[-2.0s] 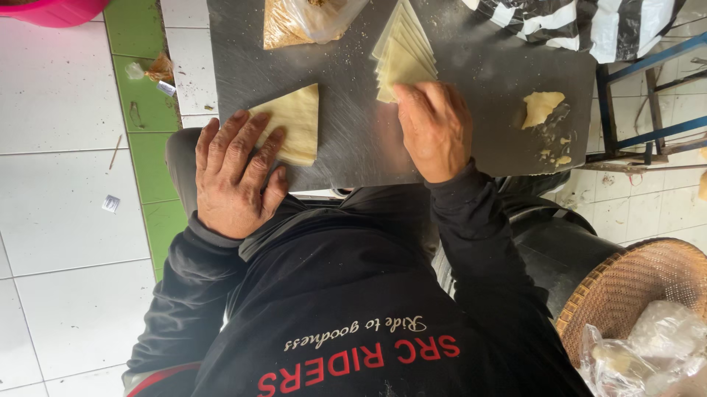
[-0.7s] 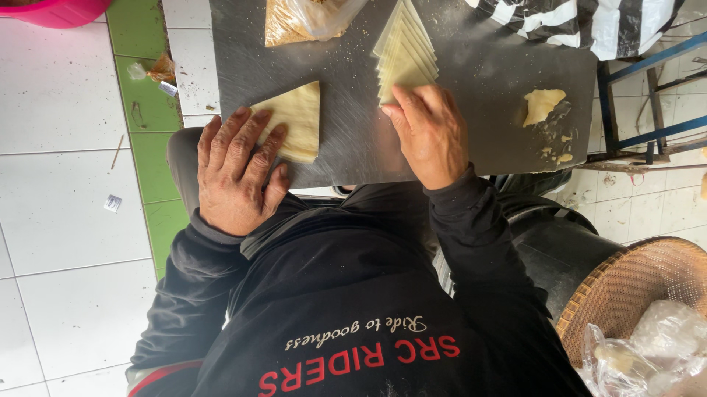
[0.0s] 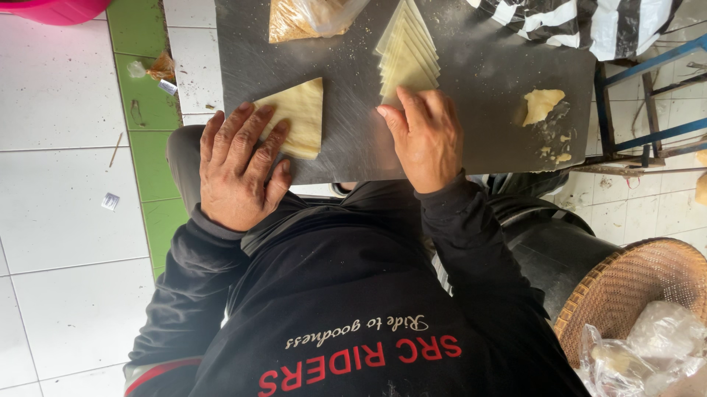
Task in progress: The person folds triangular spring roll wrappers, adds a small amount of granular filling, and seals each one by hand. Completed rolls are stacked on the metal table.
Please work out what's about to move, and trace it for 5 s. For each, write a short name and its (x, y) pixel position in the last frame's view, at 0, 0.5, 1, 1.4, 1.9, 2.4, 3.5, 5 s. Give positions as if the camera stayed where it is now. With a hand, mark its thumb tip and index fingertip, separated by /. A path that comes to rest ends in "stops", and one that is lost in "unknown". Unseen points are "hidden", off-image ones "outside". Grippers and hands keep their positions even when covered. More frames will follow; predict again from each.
right hand: (380, 109)/(400, 87) (295, 145)/(297, 127) (299, 129)/(301, 121) (290, 134)/(291, 114) (294, 120)/(294, 110) (296, 123)/(292, 108) (305, 115)/(303, 106) (297, 128)/(298, 119)

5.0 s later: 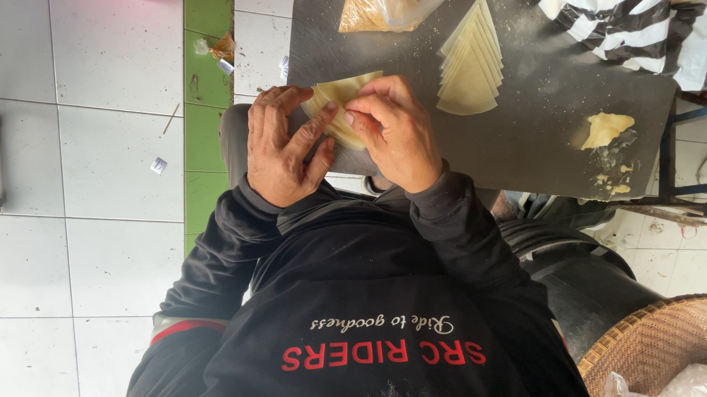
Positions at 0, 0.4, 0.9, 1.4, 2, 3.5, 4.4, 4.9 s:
thin triangular spring roll wrapper: (347, 97) (346, 98) (349, 96) (363, 88) (463, 79) (465, 93) stops
thin triangular spring roll wrapper: hidden hidden hidden hidden (350, 105) (350, 105) (332, 97) (335, 102)
left hand: (331, 143)/(331, 105) (331, 142)/(335, 116) (342, 133)/(340, 112) (337, 136)/(336, 112) (331, 132)/(335, 109) (329, 137)/(321, 116) (327, 139)/(321, 106) (329, 144)/(333, 106)
right hand: (347, 115)/(350, 107) (350, 115)/(349, 105) (363, 106)/(358, 91) (372, 98)/(373, 74) (481, 81)/(480, 73) (401, 121)/(409, 108) (340, 110)/(338, 97) (338, 95)/(342, 87)

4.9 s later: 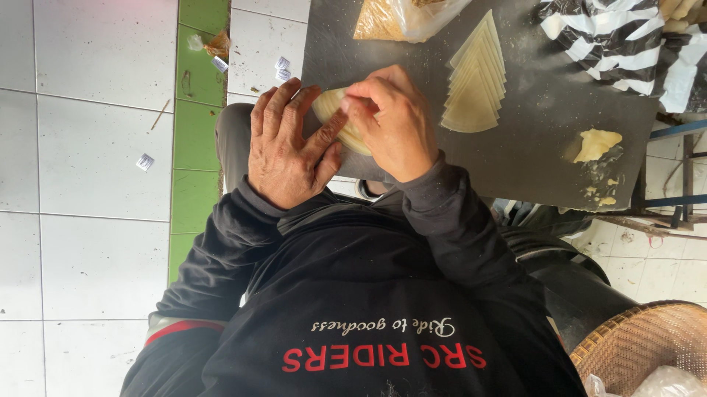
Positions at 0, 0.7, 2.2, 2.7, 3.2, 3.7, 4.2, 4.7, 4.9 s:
thin triangular spring roll wrapper: (345, 106) (361, 101) (472, 104) (465, 114) stops
thin triangular spring roll wrapper: hidden hidden (348, 106) (348, 106) (348, 106) (350, 106) (351, 107) (353, 97) (362, 105)
left hand: (337, 147)/(343, 110) (330, 143)/(353, 103) (325, 141)/(346, 105) (329, 142)/(325, 105) (331, 142)/(332, 111) (330, 145)/(331, 105) (327, 144)/(330, 104) (327, 145)/(331, 105) (324, 142)/(338, 108)
right hand: (348, 100)/(353, 92) (358, 104)/(364, 95) (457, 134)/(460, 115) (441, 136)/(463, 115) (348, 132)/(353, 117) (354, 122)/(359, 115) (355, 123)/(359, 116) (360, 103)/(366, 99) (371, 97)/(378, 85)

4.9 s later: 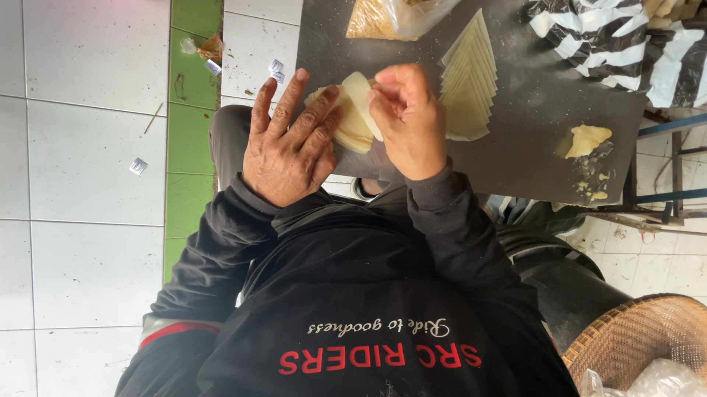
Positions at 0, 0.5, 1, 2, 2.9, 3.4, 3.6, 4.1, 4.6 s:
thin triangular spring roll wrapper: (362, 104) (468, 91) (460, 110) (460, 116) (459, 124) stops
thin triangular spring roll wrapper: hidden (348, 103) (348, 103) (348, 103) (348, 103) (345, 102) (345, 106) (356, 111) (342, 31)
left hand: (325, 141)/(339, 107) (325, 141)/(344, 109) (324, 135)/(343, 108) (323, 137)/(343, 111) (330, 139)/(327, 115) (323, 128)/(337, 105) (328, 115)/(342, 103) (338, 105)/(343, 87) (322, 14)/(328, 18)
right hand: (371, 95)/(378, 83) (500, 94)/(508, 77) (466, 133)/(462, 121) (449, 142)/(449, 131) (347, 127)/(352, 112) (351, 121)/(352, 111) (353, 122)/(354, 112) (384, 140)/(391, 129) (359, 176)/(367, 145)

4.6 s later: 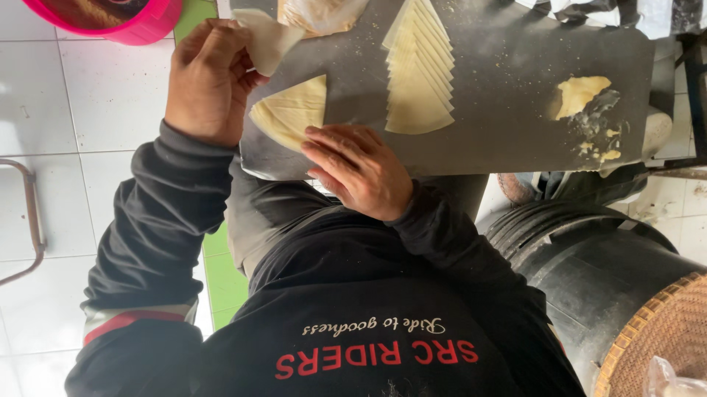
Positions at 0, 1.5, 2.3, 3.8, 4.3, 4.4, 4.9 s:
thin triangular spring roll wrapper: (268, 40) (429, 85) (411, 111) (417, 116) stops
small dab of pale sealing paste: hidden hidden hidden hidden (567, 101) (560, 113) (439, 99)
left hand: (234, 28)/(242, 31) (411, 78)/(411, 72) (391, 150)/(406, 123) (400, 139)/(400, 121) (401, 140)/(404, 119) (403, 141)/(404, 119) (400, 146)/(402, 122)
right hand: (313, 176)/(306, 144) (452, 81)/(456, 72) (432, 124)/(427, 115) (577, 121)/(559, 106) (580, 119)/(567, 106) (585, 126)/(566, 118) (468, 132)/(441, 110)

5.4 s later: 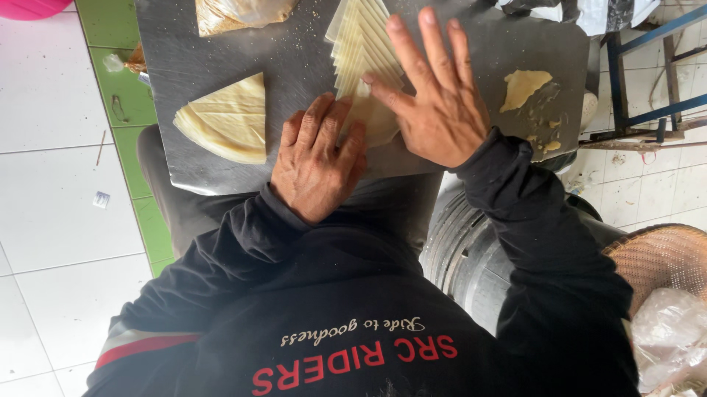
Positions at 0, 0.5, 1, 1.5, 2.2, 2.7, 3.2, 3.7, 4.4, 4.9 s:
left hand: (357, 151)/(357, 122) (357, 149)/(361, 120) (363, 149)/(362, 115) (359, 151)/(360, 117) (357, 147)/(357, 118) (356, 149)/(356, 115) (358, 146)/(354, 98) (361, 120)/(342, 69) (356, 119)/(342, 66) (354, 118)/(340, 68)
right hand: (406, 96)/(376, 84) (436, 71)/(394, 70) (405, 80)/(367, 86) (416, 53)/(361, 80) (426, 24)/(360, 52) (409, 21)/(358, 28) (408, 18)/(355, 25) (416, 11)/(353, 17) outside outside

